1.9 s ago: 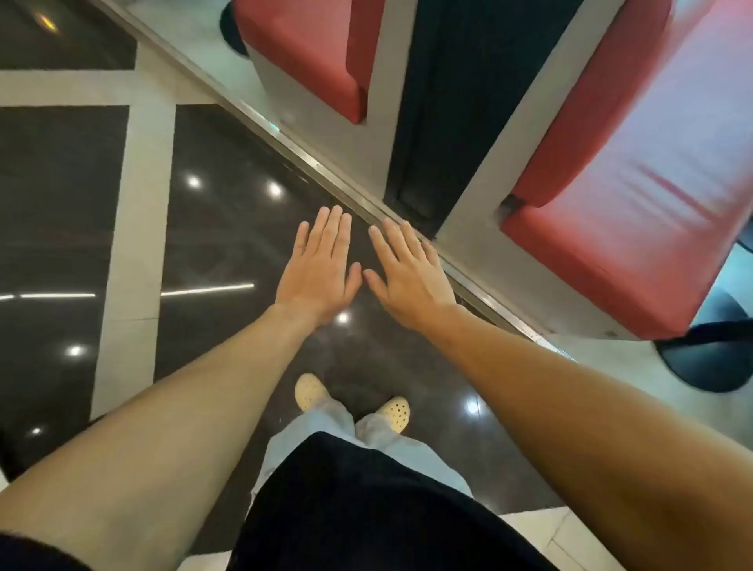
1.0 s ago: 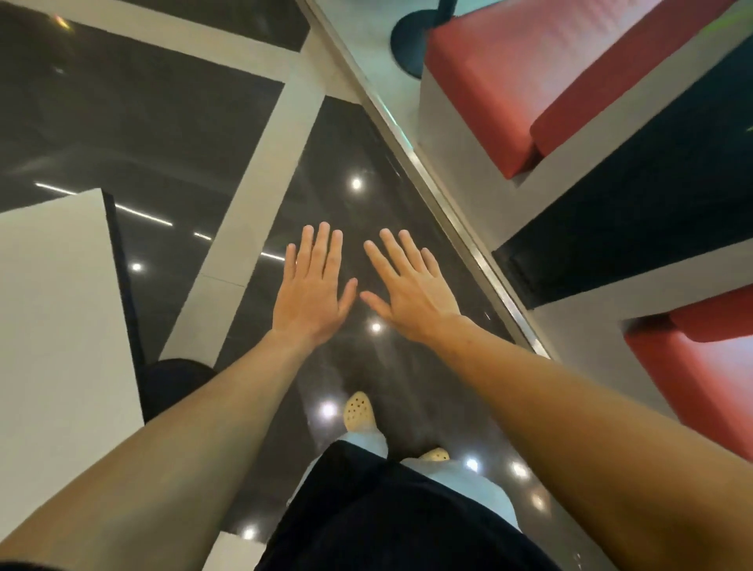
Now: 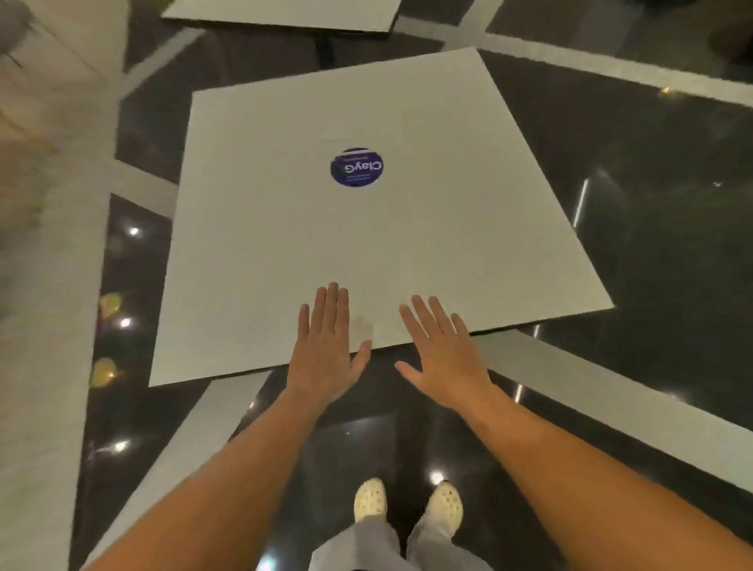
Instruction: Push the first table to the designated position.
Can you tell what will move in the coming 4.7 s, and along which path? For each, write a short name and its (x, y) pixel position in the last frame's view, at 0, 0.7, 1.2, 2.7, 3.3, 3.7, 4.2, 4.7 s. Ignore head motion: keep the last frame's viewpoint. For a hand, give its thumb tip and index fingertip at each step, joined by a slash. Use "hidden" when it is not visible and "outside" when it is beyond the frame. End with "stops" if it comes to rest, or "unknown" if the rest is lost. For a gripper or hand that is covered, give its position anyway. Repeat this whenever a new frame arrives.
white square table with purple sticker: (359, 188) (359, 188) (362, 177) (360, 150) (358, 155) (338, 168) stops
left hand: (366, 336)/(338, 289) (351, 345)/(324, 295) (358, 352)/(336, 292) (361, 300)/(344, 250) (373, 287)/(348, 238) (396, 229)/(385, 195) (498, 198)/(482, 170) (563, 120)/(542, 106)
right hand: (394, 357)/(406, 300) (366, 350)/(365, 294) (380, 350)/(366, 290) (391, 292)/(377, 251) (377, 289)/(367, 237) (399, 228)/(406, 198) (507, 196)/(499, 170) (570, 115)/(566, 97)

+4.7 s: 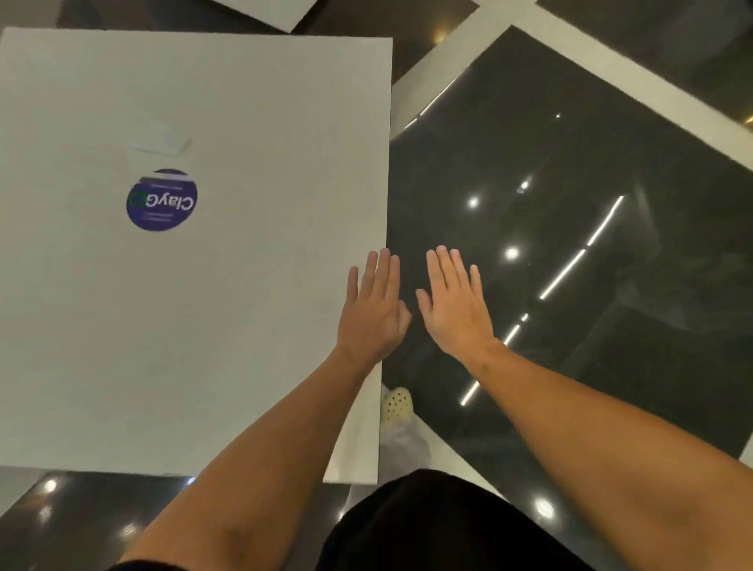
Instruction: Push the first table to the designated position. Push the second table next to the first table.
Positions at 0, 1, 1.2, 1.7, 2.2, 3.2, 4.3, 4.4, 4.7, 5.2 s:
white square table with paper-covered purple sticker: (273, 11) (273, 11) (273, 11) (273, 11) (273, 11) (273, 11) (273, 11) (273, 11) outside outside
left hand: (404, 297)/(392, 260) (522, 86)/(508, 54) (505, 22)/(489, 1) outside outside outside outside outside outside outside
right hand: (420, 290)/(433, 253) (547, 92)/(558, 60) (530, 37)/(541, 6) outside outside outside outside outside outside outside

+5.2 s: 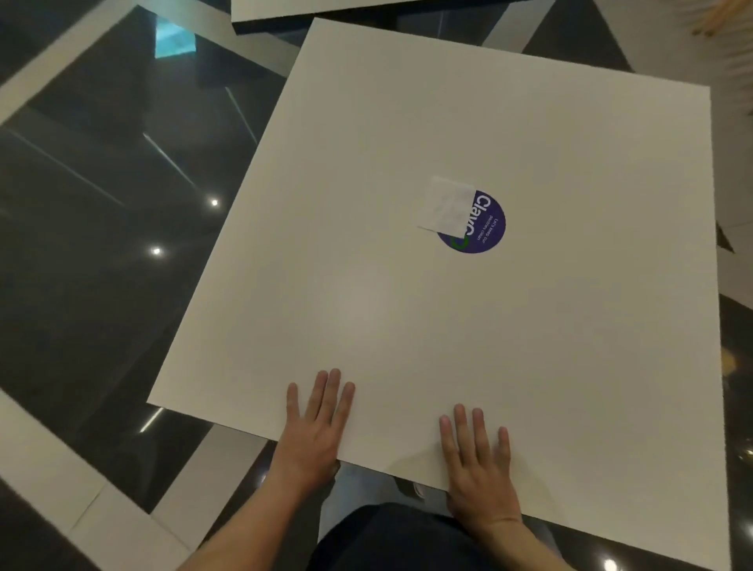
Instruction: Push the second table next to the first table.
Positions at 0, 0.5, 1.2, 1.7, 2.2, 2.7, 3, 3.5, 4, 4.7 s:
white square table with paper-covered purple sticker: (468, 230) (485, 222) (501, 211) (503, 229) (502, 224) (493, 205) (482, 192) (480, 192) (480, 191) (490, 182)
left hand: (327, 466)/(341, 384) (398, 452)/(404, 400) (524, 461)/(504, 401) (537, 464)/(513, 403) (514, 468)/(513, 405) (502, 448)/(498, 389) (495, 427)/(483, 361) (487, 408)/(482, 347) (505, 410)/(486, 346) (608, 344)/(588, 296)
right hand: (461, 470)/(449, 414) (532, 487)/(513, 412) (651, 437)/(608, 382) (640, 444)/(612, 383) (672, 429)/(677, 367) (647, 404)/(658, 347) (644, 382)/(638, 317) (640, 376)/(626, 314) (636, 377)/(632, 314) (666, 335)/(676, 278)

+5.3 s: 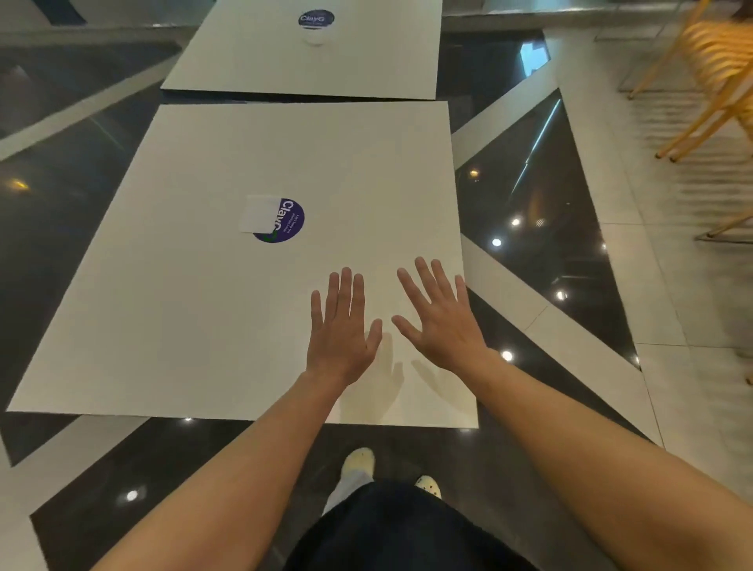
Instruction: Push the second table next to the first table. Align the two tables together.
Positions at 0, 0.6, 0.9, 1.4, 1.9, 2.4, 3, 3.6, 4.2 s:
white square table with purple sticker: (315, 33) (315, 33) (315, 33) (315, 33) (315, 33) (315, 33) (315, 33) (347, 54) (358, 41)
white square table with paper-covered purple sticker: (279, 230) (279, 230) (279, 230) (279, 230) (279, 230) (279, 230) (279, 230) (310, 223) (319, 206)
left hand: (379, 317)/(355, 272) (463, 244)/(440, 210) (508, 222)/(481, 195) (493, 157)/(464, 144) (454, 108)/(428, 102) (452, 94)/(428, 92) (441, 90)/(437, 101) (431, 112)/(431, 117) (434, 113)/(432, 121)
right hand: (393, 313)/(404, 266) (471, 240)/(466, 208) (518, 219)/(503, 191) (495, 155)/(476, 136) (453, 108)/(432, 99) (450, 92)/(428, 87) (437, 80)/(444, 83) (420, 78)/(417, 98) (431, 83)/(428, 93)

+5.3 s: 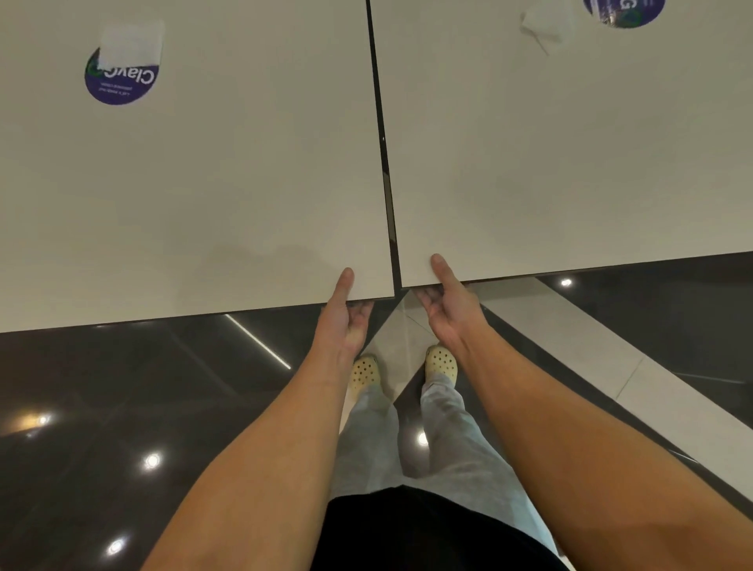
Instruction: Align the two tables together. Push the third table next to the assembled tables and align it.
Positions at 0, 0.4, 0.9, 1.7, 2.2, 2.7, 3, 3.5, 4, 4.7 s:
white square table with purple sticker: (582, 100) (578, 107) (579, 111) (580, 107) (614, 33) stops
white square table with paper-covered purple sticker: (159, 124) (165, 130) (167, 129) (166, 129) (177, 128) (177, 128) (177, 128) (177, 128) hidden hidden
left hand: (359, 273)/(356, 271) (370, 269)/(368, 269) (371, 268)/(370, 268) (370, 268)/(369, 267) (396, 279)/(402, 327) (411, 237)/(401, 189) (496, 222)/(493, 168) outside outside outside
right hand: (430, 262)/(431, 261) (430, 263)/(430, 263) (431, 267)/(431, 265) (431, 266)/(432, 263) (397, 286)/(405, 326) (417, 239)/(440, 191) (507, 227)/(537, 183) outside outside outside

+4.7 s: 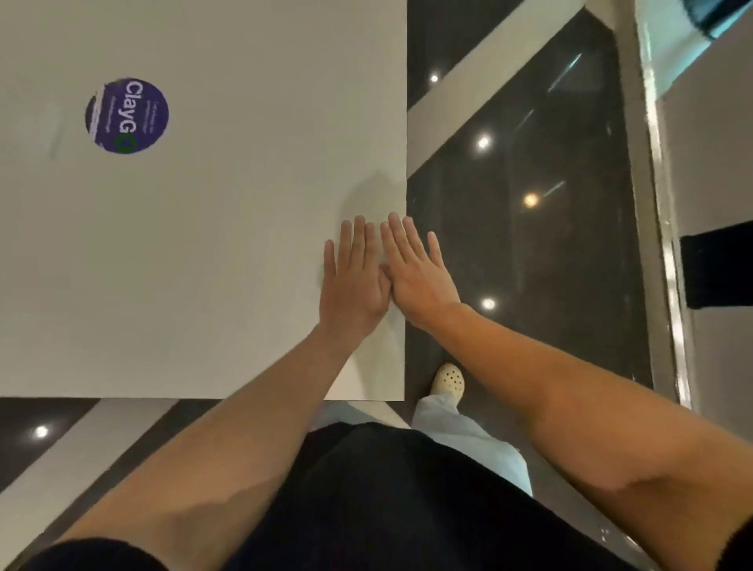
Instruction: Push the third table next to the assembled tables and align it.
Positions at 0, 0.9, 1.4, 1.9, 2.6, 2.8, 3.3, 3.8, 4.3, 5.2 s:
white square table with purple sticker: (153, 147) (153, 147) (153, 147) (216, 162) (174, 156) stops
left hand: (388, 261)/(366, 223) (418, 184)/(372, 150) (425, 135)/(378, 108) (390, 145)/(348, 119) (410, 80)/(357, 76) (395, 23)/(354, 26) outside outside outside outside
right hand: (381, 263)/(384, 224) (430, 146)/(389, 106) (418, 103)/(375, 82) (386, 101)/(348, 92) (408, 88)/(360, 77) (392, 17)/(355, 12) outside outside outside outside

